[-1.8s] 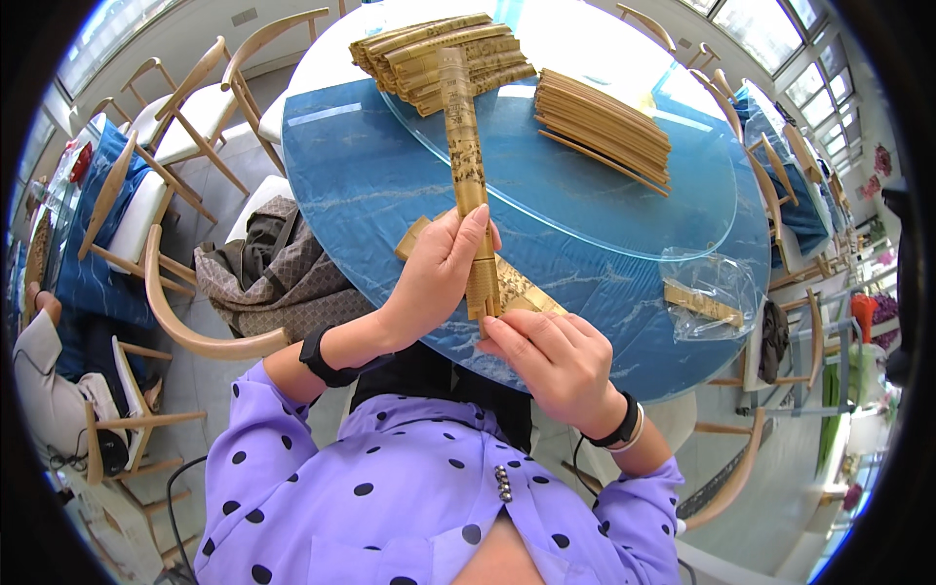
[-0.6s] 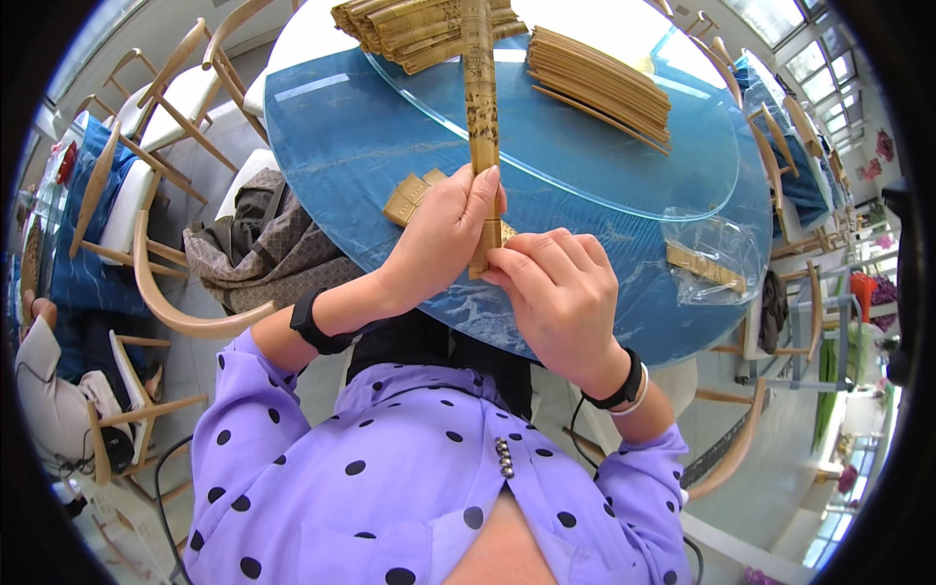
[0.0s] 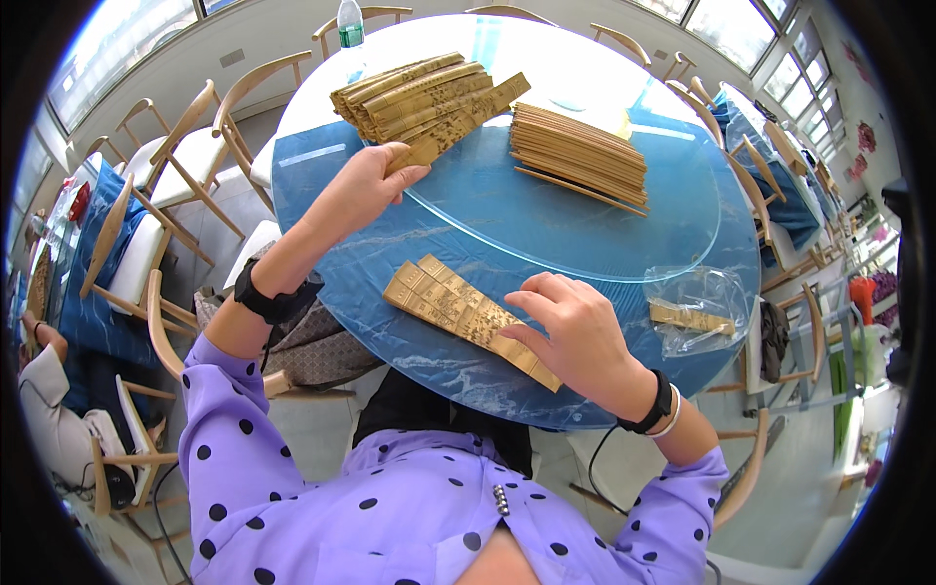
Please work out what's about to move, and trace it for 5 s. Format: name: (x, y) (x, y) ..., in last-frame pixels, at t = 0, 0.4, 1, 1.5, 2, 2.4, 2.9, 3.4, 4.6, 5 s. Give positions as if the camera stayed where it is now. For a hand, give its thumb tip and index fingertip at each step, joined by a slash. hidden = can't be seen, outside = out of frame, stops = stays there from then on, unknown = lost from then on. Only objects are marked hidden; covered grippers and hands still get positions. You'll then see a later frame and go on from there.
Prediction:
gold paper chopstick sleeve: (456, 123) (417, 68) (415, 68) (399, 73) (399, 73) (399, 73) hidden hidden hidden hidden
gold paper chopstick sleeve: (471, 317) (471, 317) (471, 317) (471, 317) (471, 317) (471, 317) (471, 317) (471, 317) (471, 317) (510, 343)
pair of wooden chopsticks: (581, 190) (581, 190) (581, 190) (570, 185) (575, 195) (576, 196) (575, 205) (561, 229) (583, 295) (616, 358)
left hand: (425, 168)/(419, 166) (393, 83)/(389, 72) (392, 94)/(388, 75) (412, 307)/(417, 290) (413, 345)/(414, 330) (411, 356)/(413, 341) (417, 351)/(421, 343) (456, 239)/(461, 212) (488, 271)/(494, 246) (504, 364)/(517, 344)
right hand: (507, 334)/(518, 305) (617, 260)/(625, 248) (589, 205)/(593, 188) (581, 197)/(598, 187) (586, 205)/(595, 200) (587, 206)/(592, 192) (589, 215)/(601, 206) (567, 234)/(573, 226) (550, 283)/(569, 280) (576, 357)/(592, 341)

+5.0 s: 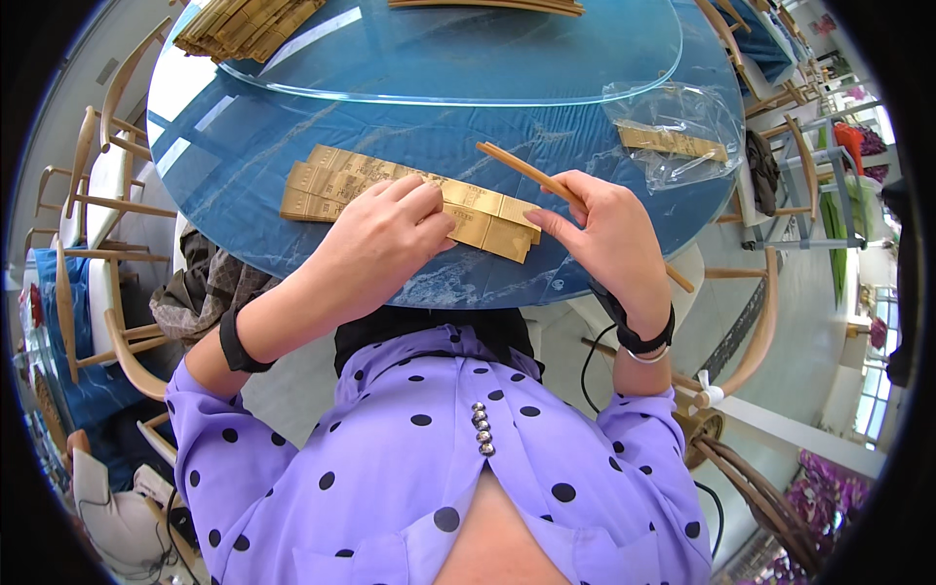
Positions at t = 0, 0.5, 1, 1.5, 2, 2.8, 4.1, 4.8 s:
gold paper chopstick sleeve: (446, 215) (391, 154) (330, 283) (337, 287) (334, 277) (322, 258) (263, 167) (206, 171)
pair of wooden chopsticks: (588, 206) (582, 215) (546, 223) (495, 239) (491, 237) (533, 221) (470, 248) (417, 233)
left hand: (443, 244)/(450, 214) (445, 248)/(447, 206) (410, 274)/(423, 226) (450, 350)/(411, 256) (457, 330)/(425, 272) (433, 281)/(385, 231) (303, 219)/(338, 234) (227, 189)/(281, 178)
right hand: (537, 212)/(554, 187) (558, 216)/(547, 190) (484, 265)/(474, 224) (450, 308)/(442, 297) (440, 307)/(433, 287) (471, 257)/(524, 235) (430, 245)/(436, 195) (402, 248)/(402, 191)

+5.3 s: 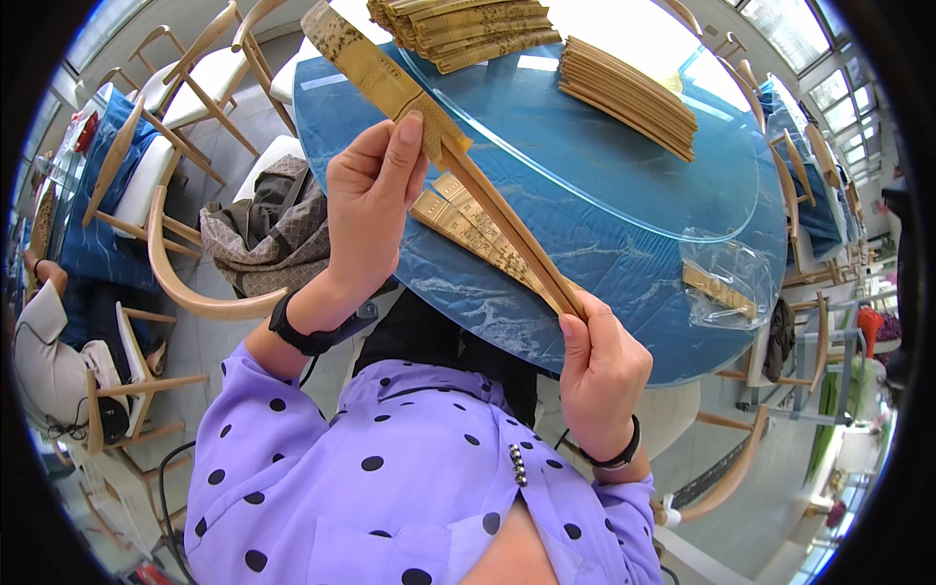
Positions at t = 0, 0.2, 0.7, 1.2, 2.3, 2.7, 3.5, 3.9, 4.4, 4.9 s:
gold paper chopstick sleeve: (366, 66) (395, 73) (446, 106) (407, 80) (476, 113) (488, 134) (482, 123) (480, 130) (483, 140) (478, 169)
pair of wooden chopsticks: (505, 222) (506, 219) (528, 244) (500, 218) (496, 281) hidden hidden hidden hidden hidden
left hand: (408, 124)/(441, 145) (445, 146)/(464, 176) (481, 187)/(489, 213) (423, 120)/(441, 138) (489, 130)/(502, 181) (496, 157)/(509, 201) (489, 123)/(503, 166) (491, 130)/(504, 172) (491, 150)/(503, 192) (486, 171)/(494, 212)
right hand: (555, 313)/(571, 292) (550, 310)/(564, 294) (538, 289)/(556, 276) (529, 300)/(546, 287) (492, 323)/(502, 298) (511, 315)/(504, 294) (495, 285)/(504, 261) (503, 286)/(503, 253) (496, 297)/(494, 267) (491, 308)/(482, 272)

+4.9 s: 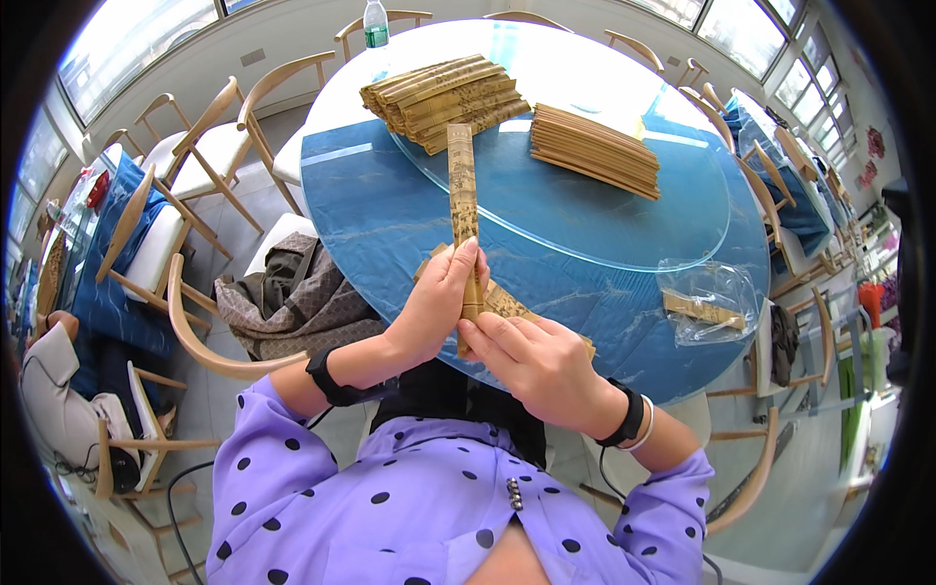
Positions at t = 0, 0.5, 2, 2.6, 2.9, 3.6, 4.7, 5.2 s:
gold paper chopstick sleeve: (465, 237) (466, 99) hidden hidden hidden hidden hidden hidden
gold paper chopstick sleeve: hidden (512, 308) (512, 308) (512, 308) (512, 308) (516, 310) (484, 328) (495, 319)
pair of wooden chopsticks: hidden hidden (588, 188) (586, 193) (585, 200) (633, 245) (576, 290) (579, 304)
left hand: (472, 238)/(482, 271) (432, 137)/(427, 116) (441, 303)/(450, 282) (511, 347)/(525, 318) (528, 356)/(548, 319) (529, 341)/(547, 319) (540, 370)/(538, 346) (550, 355)/(534, 339)
right hand: (487, 347)/(476, 318) (570, 272)/(578, 253) (615, 202)/(619, 189) (607, 209)/(613, 208) (603, 213)/(611, 209) (635, 261)/(645, 266) (555, 357)/(554, 357) (549, 369)/(543, 359)

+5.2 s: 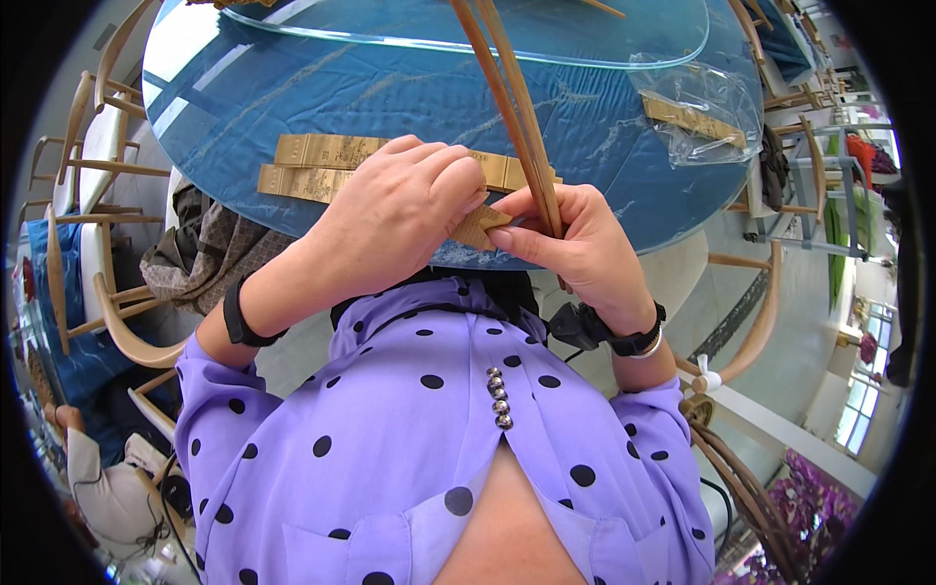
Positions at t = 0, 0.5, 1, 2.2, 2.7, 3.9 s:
gold paper chopstick sleeve: (373, 195) (373, 207) (371, 199) (317, 176) (301, 134) (272, 84)
pair of wooden chopsticks: (519, 124) (514, 126) (470, 136) (511, 189) (515, 193) (460, 153)
left hand: (490, 214)/(458, 196) (485, 271)/(458, 223) (479, 248)/(449, 208) (443, 206)/(398, 162) (422, 160)/(402, 162) (369, 126)/(387, 143)
right hand: (494, 236)/(483, 219) (491, 240)/(495, 231) (488, 234)/(495, 225) (579, 229)/(604, 186) (577, 227)/(601, 185) (525, 221)/(532, 177)

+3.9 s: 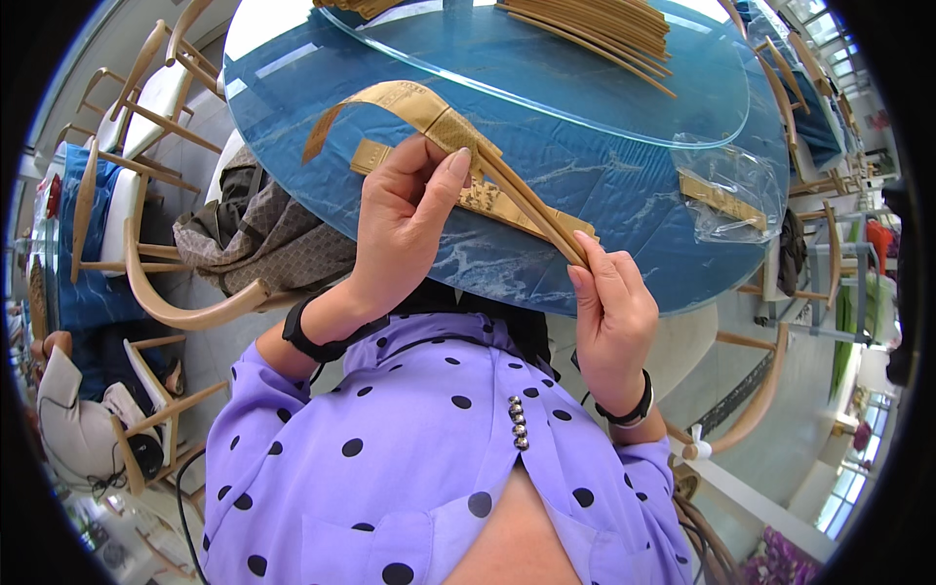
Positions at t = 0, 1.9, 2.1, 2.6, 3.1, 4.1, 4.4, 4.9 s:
gold paper chopstick sleeve: (388, 95) (350, 79) (361, 74) (389, 85) (347, 68) (370, 98) (383, 106) (391, 105)
pair of wooden chopsticks: (524, 197) (505, 214) (518, 214) (531, 233) (496, 211) (457, 254) (465, 266) (454, 262)
left hand: (463, 157)/(471, 174) (395, 112)/(419, 155) (401, 120)/(421, 150) (409, 110)/(436, 135) (345, 69)/(380, 86) (370, 85)/(410, 121) (385, 95)/(421, 132) (387, 81)/(425, 120)
right hand: (568, 267)/(581, 230) (539, 271)/(548, 242) (540, 267)/(548, 239) (522, 255)/(537, 224) (518, 272)/(525, 223) (476, 309)/(464, 283) (485, 298)/(475, 276) (463, 294)/(467, 277)

